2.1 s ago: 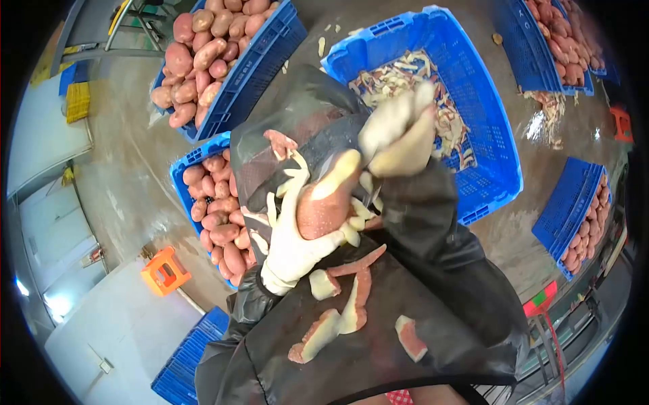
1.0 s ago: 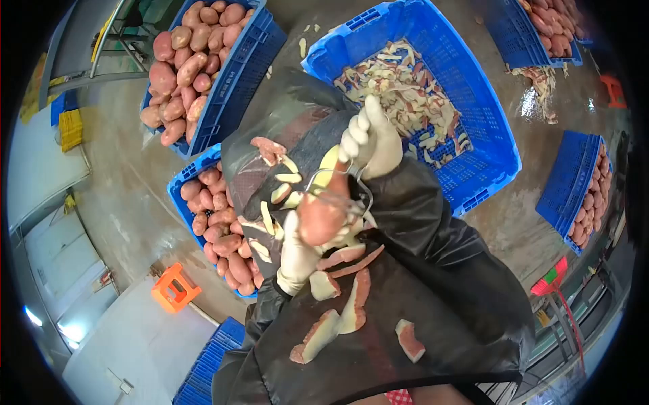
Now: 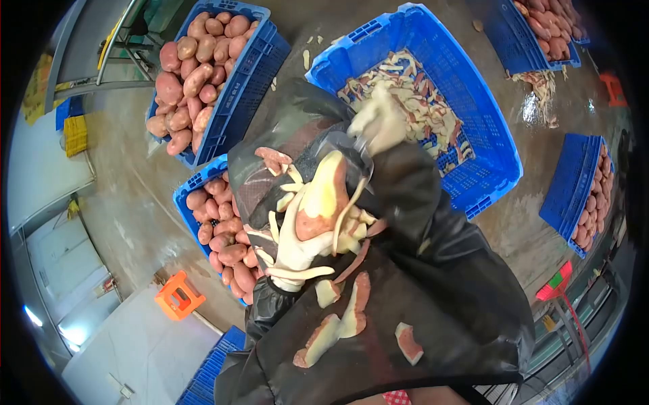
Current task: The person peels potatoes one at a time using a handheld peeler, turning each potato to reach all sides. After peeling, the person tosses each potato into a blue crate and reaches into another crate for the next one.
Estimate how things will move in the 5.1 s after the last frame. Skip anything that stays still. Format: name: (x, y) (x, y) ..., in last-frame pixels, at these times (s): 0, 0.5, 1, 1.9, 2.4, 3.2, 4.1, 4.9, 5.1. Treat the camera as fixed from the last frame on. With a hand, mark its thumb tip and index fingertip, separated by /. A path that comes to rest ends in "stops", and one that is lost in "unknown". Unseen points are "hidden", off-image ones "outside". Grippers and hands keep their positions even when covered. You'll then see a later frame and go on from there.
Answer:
metal Y-shaped peeler: (354, 148) (354, 141) (352, 135) (368, 172) (337, 189) (341, 170) (356, 129) (346, 140) (349, 137)
large elongated red potato: (322, 197) (319, 196) (316, 195) (333, 212) (323, 219) (324, 206) (315, 198) (319, 199) (323, 200)
left hand: (338, 237)/(306, 190) (317, 236)/(298, 192) (288, 223)/(322, 201) (339, 220)/(325, 198) (327, 253)/(306, 208) (331, 236)/(304, 194) (334, 216)/(290, 178) (333, 218)/(313, 170) (335, 221)/(318, 172)
right hand: (357, 109)/(363, 114) (388, 86)/(378, 108) (388, 83)/(382, 107) (399, 97)/(395, 125) (361, 101)/(347, 125) (367, 108)/(355, 129) (387, 78)/(379, 96) (386, 75)/(377, 102) (380, 72)/(371, 98)

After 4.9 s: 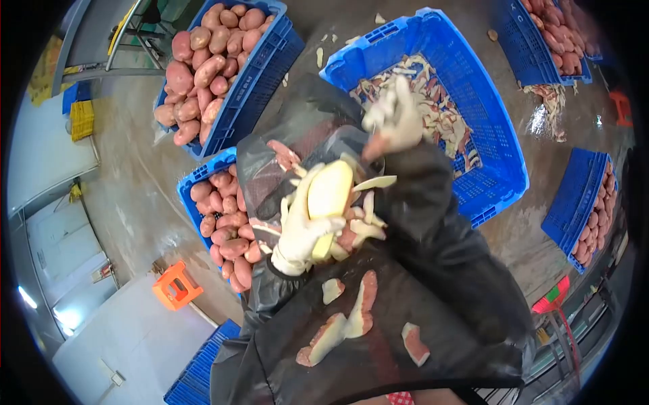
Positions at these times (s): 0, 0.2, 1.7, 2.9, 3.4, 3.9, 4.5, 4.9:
metal Y-shaped peeler: (359, 142) (362, 139) (361, 132) (372, 161) (380, 142) (337, 143) (342, 132) (327, 137)
large elongated red potato: (329, 199) (333, 201) (317, 198) (345, 203) hidden hidden hidden hidden
medium oval red potato: hidden hidden hidden hidden hidden (253, 243) (252, 241) (225, 246)
left hand: (343, 220)/(324, 170) (344, 223)/(329, 172) (301, 212)/(324, 192) (352, 216)/(326, 187) unknown
right hand: (403, 79)/(393, 106) (398, 76)/(387, 101) (402, 80)/(388, 100) (422, 112)/(409, 130) (425, 73)/(415, 97) (346, 77)/(332, 95) (352, 69)/(335, 86) (356, 71)/(333, 86)

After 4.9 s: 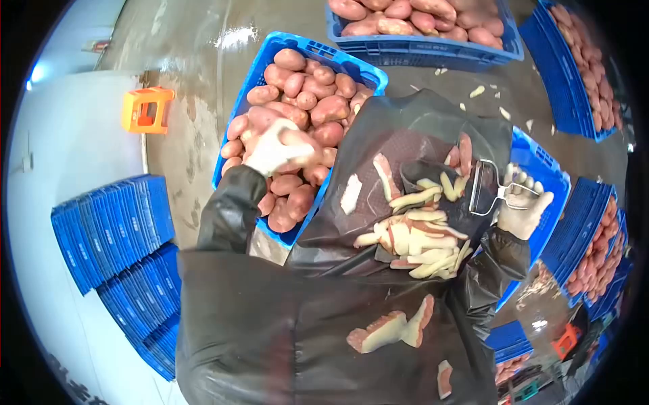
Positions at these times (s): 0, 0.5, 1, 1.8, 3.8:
metal Y-shaped peeler: (492, 189) (499, 218) (498, 220) (486, 237) (519, 245)
medium oval red potato: (299, 147) (463, 244) (470, 233) (473, 244) (465, 241)
left hand: (315, 152)/(313, 143) (457, 260)/(477, 230) (467, 259)/(473, 218) (466, 271)/(480, 224) (462, 265)/(472, 230)
right hand: (552, 198)/(538, 185) (544, 228)/(532, 228) (539, 224)/(528, 225) (538, 222)/(526, 225) (555, 252)/(540, 253)

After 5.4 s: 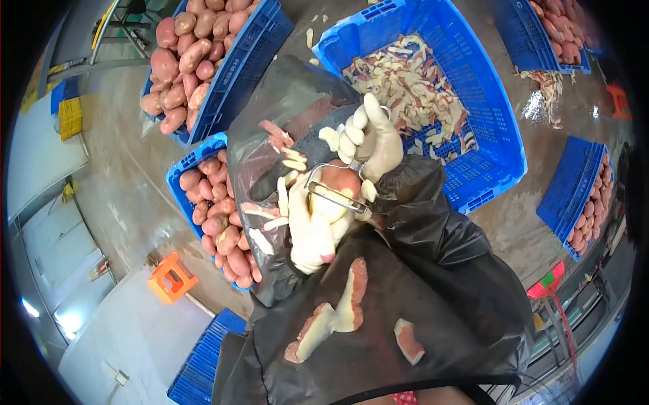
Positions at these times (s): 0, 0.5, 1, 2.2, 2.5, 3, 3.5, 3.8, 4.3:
metal Y-shaped peeler: (342, 184) (355, 128) (350, 139) (352, 153) (338, 174) (340, 175) (343, 168) (351, 127) (365, 125)
medium oval red potato: (335, 190) (322, 182) (323, 171) (324, 183) (332, 190) (332, 188) (335, 187) (328, 191) (329, 191)
left hand: (350, 208)/(323, 179) (337, 205)/(330, 163) (329, 185)/(312, 138) (293, 171)/(315, 152) (352, 217)/(331, 165) (341, 217)/(331, 159) (344, 214)/(335, 158) (314, 191)/(327, 159) (312, 185)/(318, 161)
right hand: (379, 94)/(366, 125) (393, 69)/(382, 94) (388, 65)/(376, 92) (399, 73)/(389, 96) (354, 84)/(348, 112) (362, 83)/(362, 112) (363, 79)/(362, 102) (393, 73)/(384, 95) (397, 70)/(390, 93)

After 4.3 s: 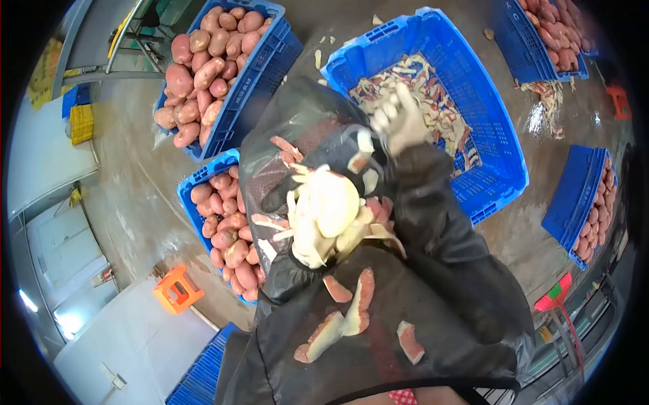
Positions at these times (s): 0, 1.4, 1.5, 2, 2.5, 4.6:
metal Y-shaped peeler: (369, 142) (345, 181) (317, 184) (318, 179) (308, 185) (356, 143)
medium oval red potato: (336, 205) (57, 99) hidden hidden hidden hidden
small round red potato: hidden hidden hidden (217, 217) (195, 220) (335, 179)
left hand: (320, 198)/(326, 176) (66, 147)/(67, 123) (33, 163)/(27, 142) (217, 214)/(206, 214) (199, 219)/(194, 208) (338, 191)/(322, 163)
right hand: (398, 90)/(391, 112) (367, 104)/(362, 132) (319, 120)/(316, 145) (319, 105)/(306, 133) (307, 105)/(299, 142) (392, 83)/(385, 107)

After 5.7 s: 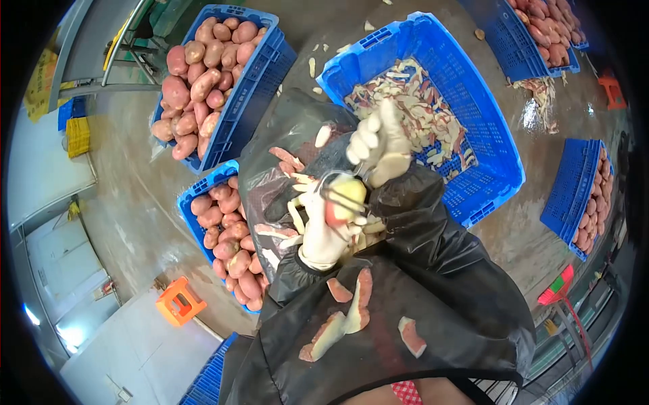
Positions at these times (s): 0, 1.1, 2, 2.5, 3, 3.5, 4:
metal Y-shaped peeler: (346, 186) (345, 189) (364, 174) (352, 187) (342, 216) (352, 181) (356, 161)
small round red potato: (344, 200) (338, 206) (348, 211) (338, 206) (345, 221) (348, 213) (331, 213)
left hand: (320, 193)/(345, 185) (349, 216)/(320, 189) (355, 226)/(348, 189) (338, 219)/(344, 187) (356, 247)/(349, 203) (370, 237)/(355, 193) (330, 239)/(339, 194)
right hand: (395, 103)/(379, 130) (377, 109)/(364, 133) (412, 112)/(402, 132) (404, 113)/(396, 142) (353, 132)/(335, 149) (374, 113)/(367, 128) (397, 99)/(382, 118)

